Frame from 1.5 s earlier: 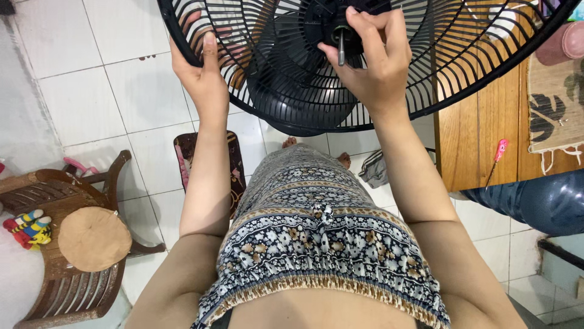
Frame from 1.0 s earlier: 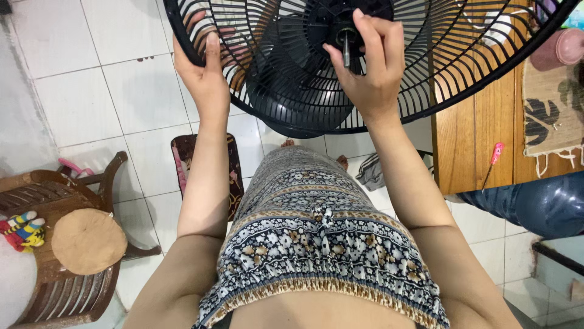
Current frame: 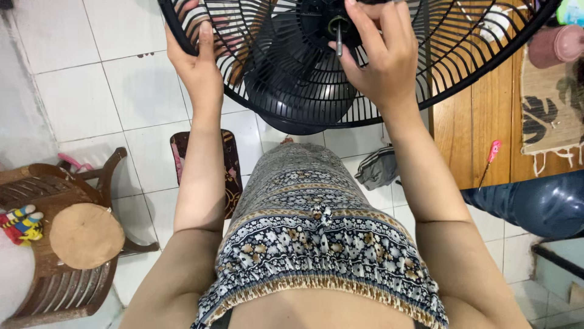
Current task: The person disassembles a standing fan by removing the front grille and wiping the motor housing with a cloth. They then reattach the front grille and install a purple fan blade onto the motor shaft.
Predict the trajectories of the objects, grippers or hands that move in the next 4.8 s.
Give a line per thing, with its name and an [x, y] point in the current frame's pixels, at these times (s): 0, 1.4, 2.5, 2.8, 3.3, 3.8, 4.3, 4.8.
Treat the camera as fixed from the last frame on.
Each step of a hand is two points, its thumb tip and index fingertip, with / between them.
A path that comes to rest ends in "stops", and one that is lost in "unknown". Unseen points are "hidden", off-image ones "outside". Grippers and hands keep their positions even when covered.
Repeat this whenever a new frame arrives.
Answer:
black standing fan with wire grille: [330, 46] [262, 13] [257, 34] [261, 51] [252, 67] [234, 72] [226, 78] [200, 99]
black grille locking nut: [339, 26] [307, 13] [306, 38] [307, 51] [295, 65] [281, 77] [276, 84] [228, 112]
right hand: [334, 41]/outside [291, 20]/outside [291, 26]/[320, 22] [292, 41]/[319, 34] [280, 61]/[305, 51] [269, 71]/[294, 66] [265, 73]/[287, 77] [269, 105]/[298, 97]

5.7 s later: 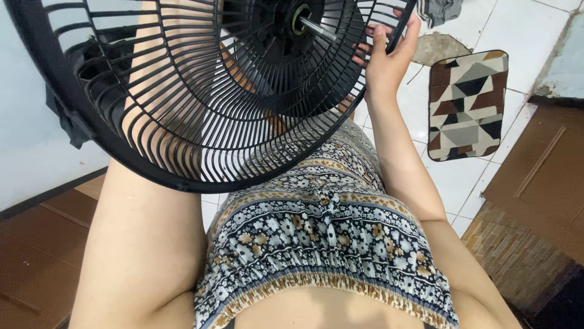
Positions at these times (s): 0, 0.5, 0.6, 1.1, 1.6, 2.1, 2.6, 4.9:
black standing fan with wire grille: [242, 69] [246, 73] [246, 73] [241, 64] [247, 57] [247, 71] [298, 70] outside
black grille locking nut: [297, 19] [297, 19] [297, 19] [297, 19] [297, 19] [310, 36] [360, 32] hidden
right hand: [379, 25]/[397, 11] [384, 23]/[405, 8] [385, 23]/[407, 7] [384, 19]/[400, 8] [322, 57]/[352, 0] [289, 49]/[327, 16] [329, 51]/[386, 14] unknown

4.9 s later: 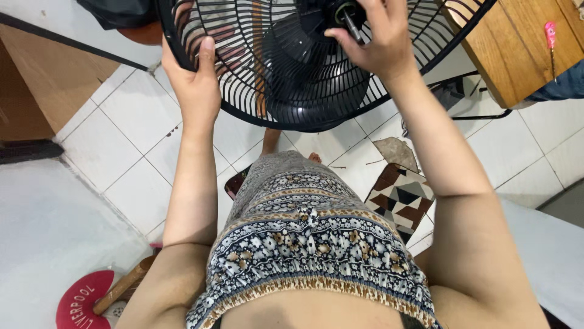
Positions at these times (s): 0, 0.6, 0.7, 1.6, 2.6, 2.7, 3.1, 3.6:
black standing fan with wire grille: [315, 44] [310, 46] [310, 46] [311, 46] [291, 58] [290, 60] [294, 67] [290, 79]
black grille locking nut: hidden [347, 16] [345, 16] [344, 16] [330, 37] [327, 36] [336, 23] [336, 23]
left hand: [210, 34]/[186, 5] [211, 45]/[191, 18] [211, 44]/[192, 19] [212, 42]/[194, 19] [207, 108]/[186, 85] [208, 111]/[186, 88] [217, 120]/[159, 108] [279, 127]/[262, 116]

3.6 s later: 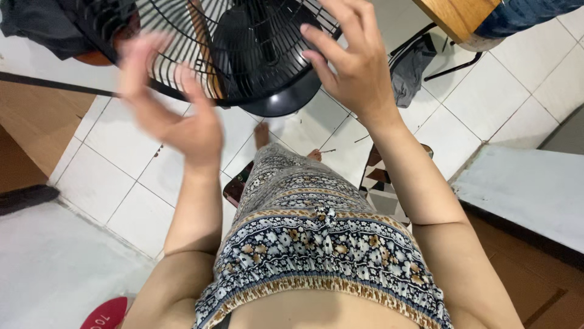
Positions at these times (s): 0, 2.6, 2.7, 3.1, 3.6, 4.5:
black standing fan with wire grille: [228, 38] [162, 23] stops
left hand: [198, 59]/[161, 35] outside outside outside outside outside

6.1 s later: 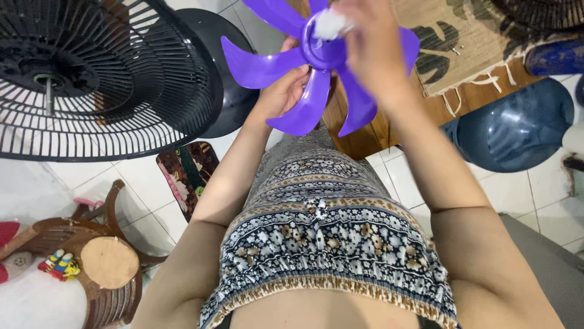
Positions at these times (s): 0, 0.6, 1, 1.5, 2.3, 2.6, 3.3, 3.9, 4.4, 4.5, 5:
purple fan blade: [323, 44] [324, 35] [353, 54] [358, 126] [343, 155] [337, 150] [330, 144] [331, 165] [347, 107] [345, 97] [340, 73]
crumpled white cloth: hidden [436, 65] [537, 92] stops
left hand: [305, 68]/[301, 33] [298, 61]/[295, 20] [315, 77]/[318, 26] [319, 143]/[333, 122] [296, 189]/[323, 173] [296, 199]/[344, 195] [291, 186]/[305, 170] [280, 175]/[289, 161] [200, 120]/[219, 79] [178, 122]/[219, 78] [227, 116]/[238, 92]

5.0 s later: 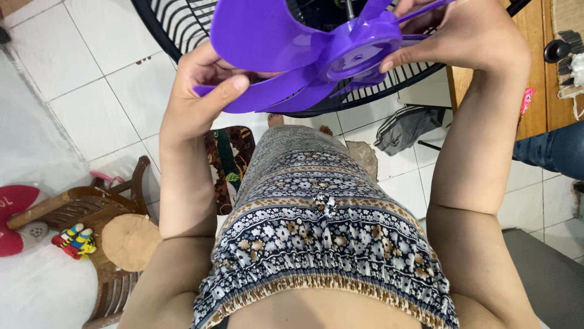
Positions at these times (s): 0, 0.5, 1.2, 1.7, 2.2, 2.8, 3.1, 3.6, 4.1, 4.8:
black standing fan with wire grille: [315, 18] [315, 18] [315, 18] outside outside outside outside outside outside outside
purple fan blade: [360, 50] [397, 30] outside outside outside outside outside outside outside [374, 48]
left hand: [240, 81]/[252, 58] [278, 62]/[303, 61] outside outside outside outside outside outside outside [280, 22]/outside
right hand: [387, 65]/[401, 21] [363, 84]/outside [430, 27]/outside outside outside outside outside outside outside [391, 39]/[408, 28]

